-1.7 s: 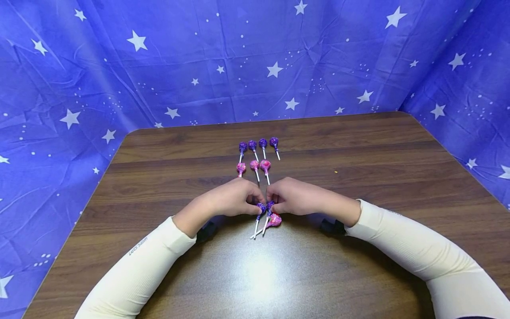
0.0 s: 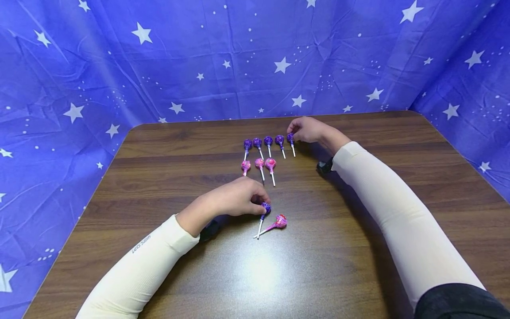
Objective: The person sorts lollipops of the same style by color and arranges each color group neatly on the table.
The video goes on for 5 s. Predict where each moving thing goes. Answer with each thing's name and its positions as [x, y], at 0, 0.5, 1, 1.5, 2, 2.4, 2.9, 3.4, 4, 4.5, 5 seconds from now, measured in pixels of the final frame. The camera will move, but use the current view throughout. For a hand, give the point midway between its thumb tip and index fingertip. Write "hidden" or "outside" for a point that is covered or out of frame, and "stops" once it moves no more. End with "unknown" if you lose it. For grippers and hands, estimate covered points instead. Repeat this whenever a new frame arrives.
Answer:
purple lollipop: [265, 214] [265, 214] [265, 214] [265, 214] [265, 214] [264, 214] [278, 172] [295, 141] [305, 141] stops
pink lollipop: [277, 223] [277, 223] [277, 223] [279, 225] [286, 226] [294, 229] stops
left hand: [267, 211] [267, 211] [267, 211] [267, 211] [267, 210] [267, 210] [278, 169] [293, 137] [304, 137] [303, 138] [305, 132]
right hand: [292, 137] [291, 137] [289, 144] [281, 214] [285, 222] [291, 226] stops

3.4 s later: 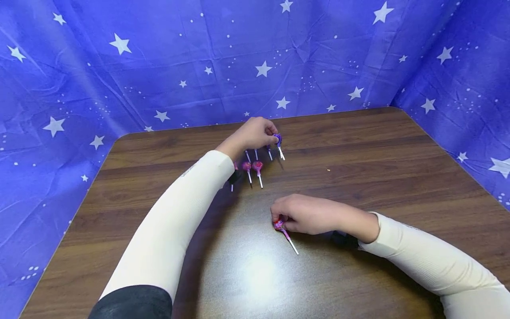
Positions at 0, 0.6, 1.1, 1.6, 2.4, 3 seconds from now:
purple lollipop: [279, 143] [289, 142] stops
pink lollipop: [282, 229] [282, 229] [282, 229] [282, 229] [273, 172] [270, 168]
left hand: [278, 139] [289, 138] [289, 139] [290, 133] [239, 161] [219, 171]
right hand: [280, 228] [281, 228] [281, 228] [281, 226] [272, 169] [269, 165]

